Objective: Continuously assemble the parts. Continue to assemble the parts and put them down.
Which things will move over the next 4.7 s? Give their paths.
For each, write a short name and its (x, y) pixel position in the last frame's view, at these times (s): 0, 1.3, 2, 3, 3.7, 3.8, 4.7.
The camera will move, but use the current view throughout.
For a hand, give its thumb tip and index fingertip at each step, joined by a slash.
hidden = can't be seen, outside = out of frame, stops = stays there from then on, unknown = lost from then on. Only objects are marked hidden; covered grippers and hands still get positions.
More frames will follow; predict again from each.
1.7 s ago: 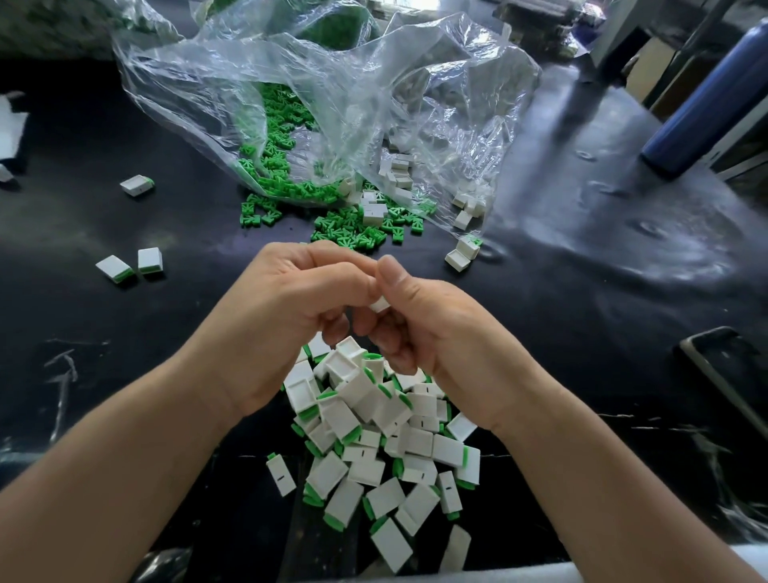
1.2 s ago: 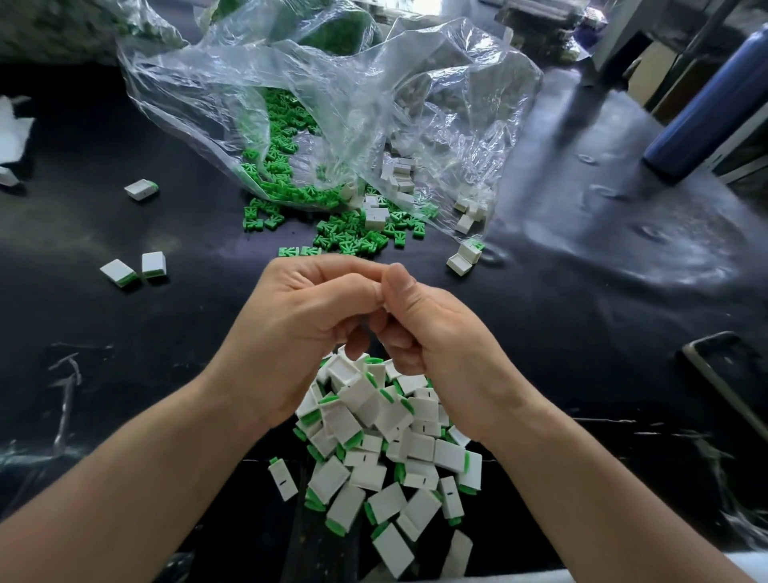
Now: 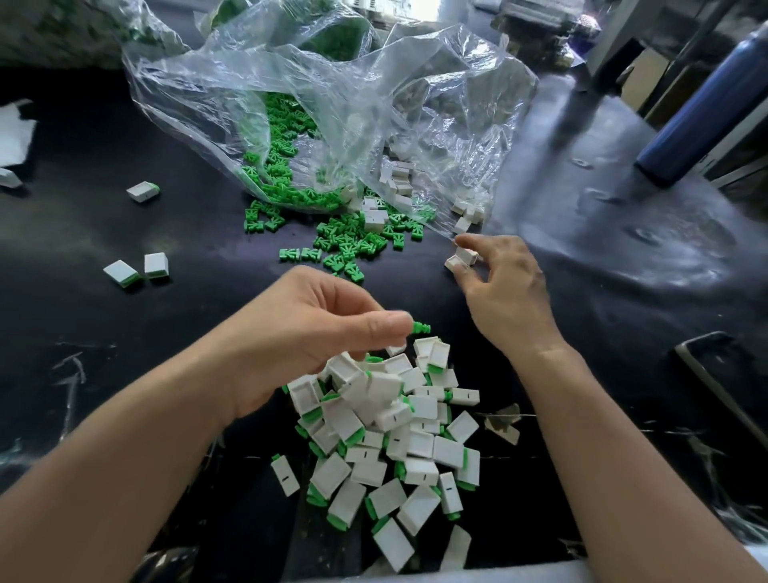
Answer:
white plastic housing: (456, 263) (439, 279) (377, 279) (360, 266) (372, 280) (370, 278) (374, 283)
white plastic housing: (468, 255) (452, 277) hidden (448, 277) stops
green plastic clip: hidden (387, 315) (387, 315) hidden (409, 266) (404, 263) (389, 282)
left hand: (434, 361)/(410, 354) (352, 288)/(376, 259) (408, 294)/(399, 276) (369, 271)/(383, 241) (383, 293)/(387, 274) (379, 288)/(382, 270) (387, 295)/(394, 284)
right hand: (454, 254)/(455, 229) (416, 279)/(425, 260) (390, 260)/(377, 298) (380, 311)/(390, 315) (402, 265)/(390, 252) (397, 265)/(403, 248) (381, 281)/(382, 262)

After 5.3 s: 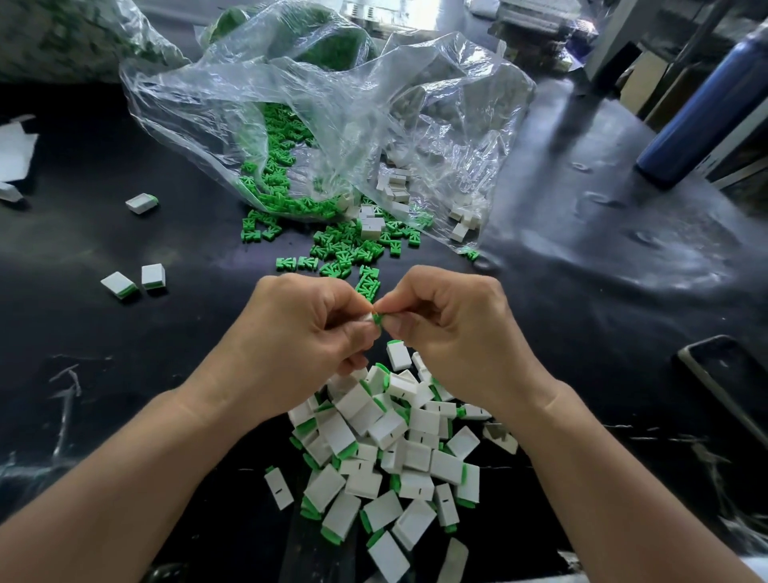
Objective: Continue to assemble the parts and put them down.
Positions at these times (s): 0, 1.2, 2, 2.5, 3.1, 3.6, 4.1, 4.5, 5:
white plastic housing: (366, 319) hidden hidden hidden hidden hidden hidden (382, 300) (386, 319)
green plastic clip: (377, 317) (388, 304) (389, 299) (390, 296) (387, 304) (387, 306) (389, 300) (391, 296) (388, 306)
left hand: (376, 328)/(380, 332) (416, 336)/(410, 314) (405, 320)/(417, 295) (413, 327)/(410, 306) (407, 321)/(419, 300) (414, 341)/(411, 312) (398, 324)/(413, 304) (410, 326)/(410, 302) (383, 317)/(410, 312)
right hand: (377, 321)/(370, 317) (372, 262)/(334, 339) (383, 277)/(333, 349) (376, 256)/(316, 331) (390, 269)/(358, 339) (378, 283)/(334, 308) (361, 294)/(337, 327) (384, 279)/(330, 312) (356, 295)/(345, 345)

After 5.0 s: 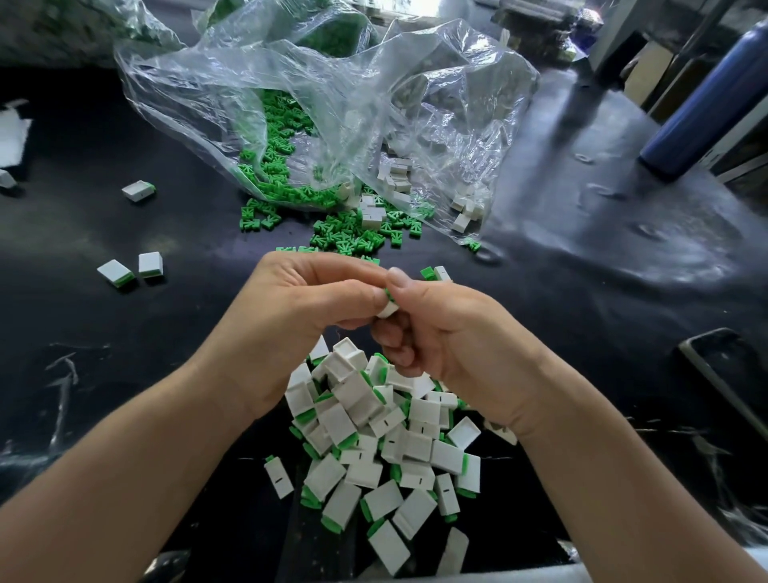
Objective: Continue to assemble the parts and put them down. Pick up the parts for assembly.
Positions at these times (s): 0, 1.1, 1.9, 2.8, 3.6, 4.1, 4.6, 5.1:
white plastic housing: (388, 308) hidden hidden (382, 310) (373, 319) (382, 281) hidden hidden
white plastic housing: (442, 274) (442, 274) (442, 274) (442, 274) (442, 274) (444, 274) (445, 275) (374, 282)
green plastic clip: (390, 296) hidden hidden hidden hidden (389, 264) hidden hidden
left hand: (385, 305)/(412, 300) (385, 306)/(414, 298) (380, 307)/(411, 301) (386, 309)/(412, 304) (372, 326)/(400, 318) (399, 285)/(403, 265) (431, 323)/(425, 323) (399, 293)/(392, 271)
right hand: (358, 283)/(346, 334) (369, 280)/(346, 304) (369, 280)/(359, 316) (369, 277)/(329, 306) (363, 296)/(345, 335) (411, 241)/(367, 308) (439, 278)/(432, 247) (371, 272)/(372, 288)

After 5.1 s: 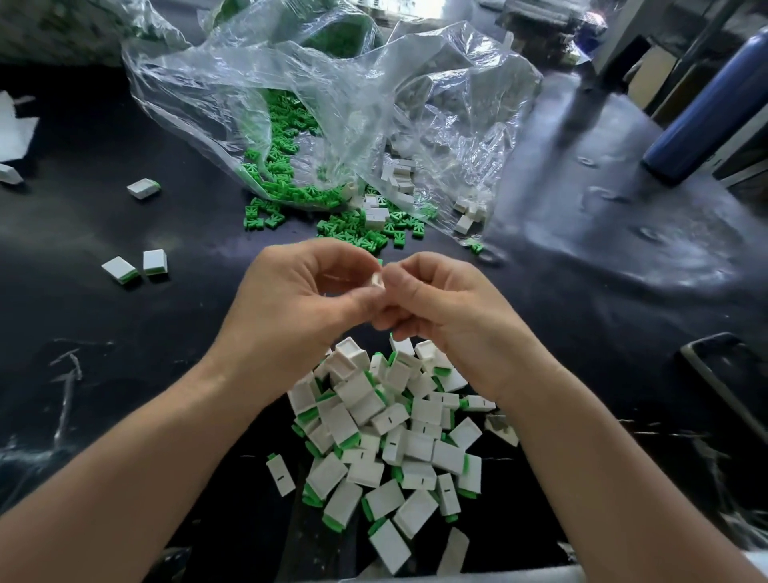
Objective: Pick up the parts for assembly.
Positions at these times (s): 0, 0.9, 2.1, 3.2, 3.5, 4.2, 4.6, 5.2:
green plastic clip: (418, 278) (400, 281) (391, 287) (386, 289) (390, 281) (395, 284) (392, 288) (396, 278)
left hand: (403, 293)/(396, 271) (381, 291)/(382, 265) (394, 303)/(396, 294) (393, 303)/(395, 287) (395, 298)/(396, 281) (392, 298)/(390, 299) (390, 295)/(392, 297) (399, 291)/(401, 287)
right hand: (375, 272)/(376, 287) (402, 254)/(388, 271) (380, 268)/(379, 264) (382, 284)/(383, 285) (390, 273)/(387, 267) (386, 286)/(400, 304) (388, 269)/(404, 309) (394, 261)/(411, 306)

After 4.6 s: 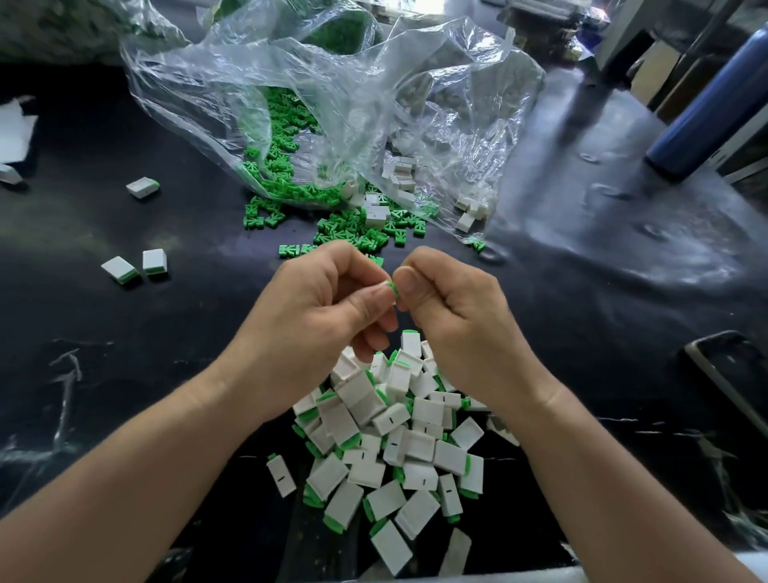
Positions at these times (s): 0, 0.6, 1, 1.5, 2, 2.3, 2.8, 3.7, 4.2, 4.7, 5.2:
green plastic clip: (392, 287) (396, 277) (387, 284) (388, 272) (396, 278) (395, 276) (402, 292) (402, 288) (394, 284) (392, 302) (389, 283)
left hand: (391, 294)/(393, 296) (400, 290)/(401, 286) (406, 304)/(416, 268) (397, 287)/(405, 270) (401, 301)/(405, 296) (405, 316)/(398, 298) (420, 327)/(430, 283) (423, 312)/(426, 283) (400, 319)/(409, 291) (422, 331)/(415, 290) (410, 322)/(414, 293)
right hand: (389, 268)/(405, 308) (394, 260)/(412, 305) (389, 267)/(395, 310) (397, 249)/(347, 329) (393, 247)/(367, 324) (397, 245)/(367, 320) (405, 244)/(356, 336) (411, 249)/(392, 320) (395, 242)/(349, 303) (386, 254)/(394, 328) (383, 289)/(392, 286)

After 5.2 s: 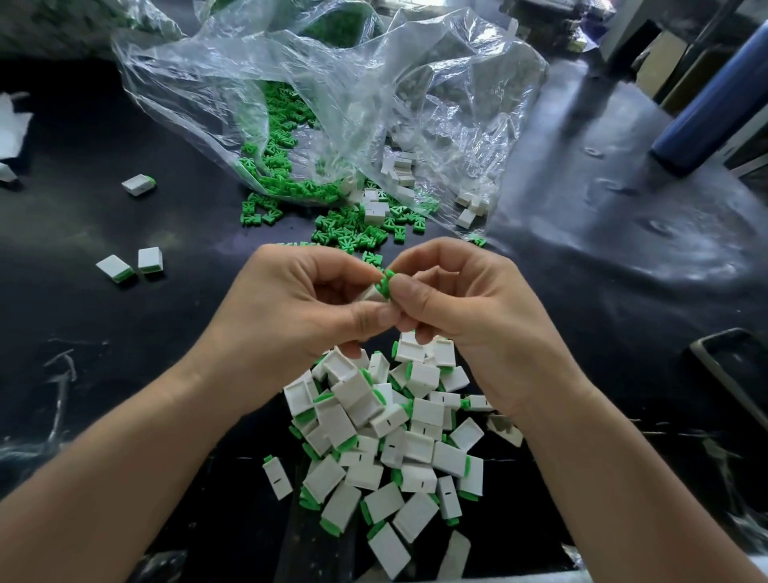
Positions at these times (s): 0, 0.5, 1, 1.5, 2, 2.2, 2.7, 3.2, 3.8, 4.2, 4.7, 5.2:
white plastic housing: (372, 295) (371, 293) hidden hidden hidden hidden (378, 277) (371, 279) hidden hidden hidden hidden
green plastic clip: (385, 282) (387, 292) (393, 286) (389, 285) (392, 280) (392, 281) (391, 283) (392, 275) (387, 303) (392, 298) (393, 289) hidden
left hand: (407, 323)/(411, 293) (396, 306)/(408, 299) (392, 264)/(375, 309) (390, 274)/(371, 319) (389, 274)/(366, 316) (394, 279)/(363, 318) (394, 289)/(399, 302) (406, 316)/(414, 260) (411, 336)/(424, 303) (404, 332)/(416, 297) (426, 333)/(419, 299) (410, 323)/(416, 304)
right hand: (380, 288)/(389, 286) (383, 277)/(397, 314) (390, 276)/(396, 315) (379, 282)/(390, 321) (381, 280)/(393, 318) (376, 298)/(387, 328) (393, 264)/(394, 313) (399, 252)/(356, 311) (385, 251)/(322, 313) (396, 258)/(324, 311) (388, 243)/(321, 329) (384, 270)/(343, 359)

